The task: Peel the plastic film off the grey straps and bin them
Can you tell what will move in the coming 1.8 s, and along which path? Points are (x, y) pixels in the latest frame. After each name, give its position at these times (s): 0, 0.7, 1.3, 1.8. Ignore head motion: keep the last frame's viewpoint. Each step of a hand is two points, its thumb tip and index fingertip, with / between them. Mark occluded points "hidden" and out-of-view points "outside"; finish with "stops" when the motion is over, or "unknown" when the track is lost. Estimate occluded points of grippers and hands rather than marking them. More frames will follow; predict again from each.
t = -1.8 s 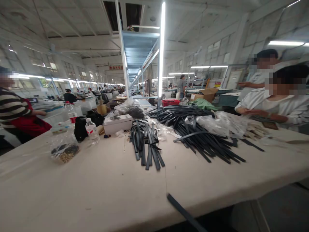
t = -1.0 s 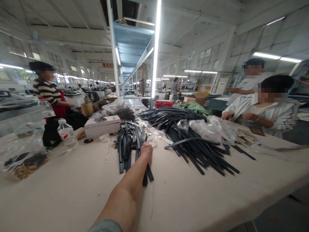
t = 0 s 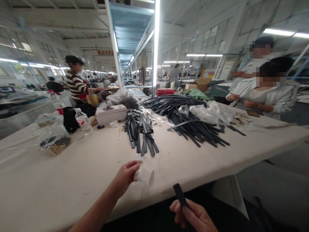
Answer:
dark grey strap: hidden (150, 173) (154, 172) (170, 210)
clear plastic film sleeve: (144, 175) (148, 193) (154, 186) (148, 173)
left hand: (142, 165)/(142, 165) (146, 175)/(149, 178) (161, 201)/(162, 208) (153, 177)/(155, 180)

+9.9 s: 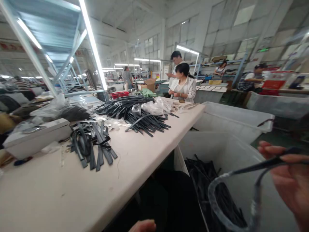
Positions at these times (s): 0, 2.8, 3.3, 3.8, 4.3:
clear plastic film sleeve: hidden (121, 173) (107, 176) (73, 150) (46, 157)

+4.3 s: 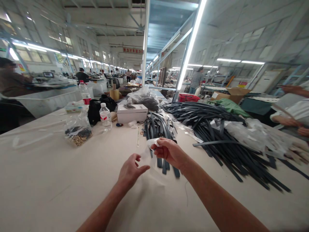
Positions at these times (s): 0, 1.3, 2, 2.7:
dark grey strap: (215, 142) (215, 142) (219, 143) (211, 166)
clear plastic film sleeve: (151, 146) (140, 160) (132, 164) (125, 169)
left hand: (148, 166)/(142, 158) (146, 170)/(147, 176) unknown
right hand: (156, 141)/(156, 143) (141, 163)/(143, 170) (190, 144)/(189, 140) (205, 162)/(202, 162)

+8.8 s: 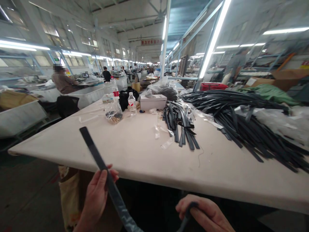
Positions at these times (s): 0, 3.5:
left hand: (106, 172)/(110, 168) (169, 154)/(167, 158)

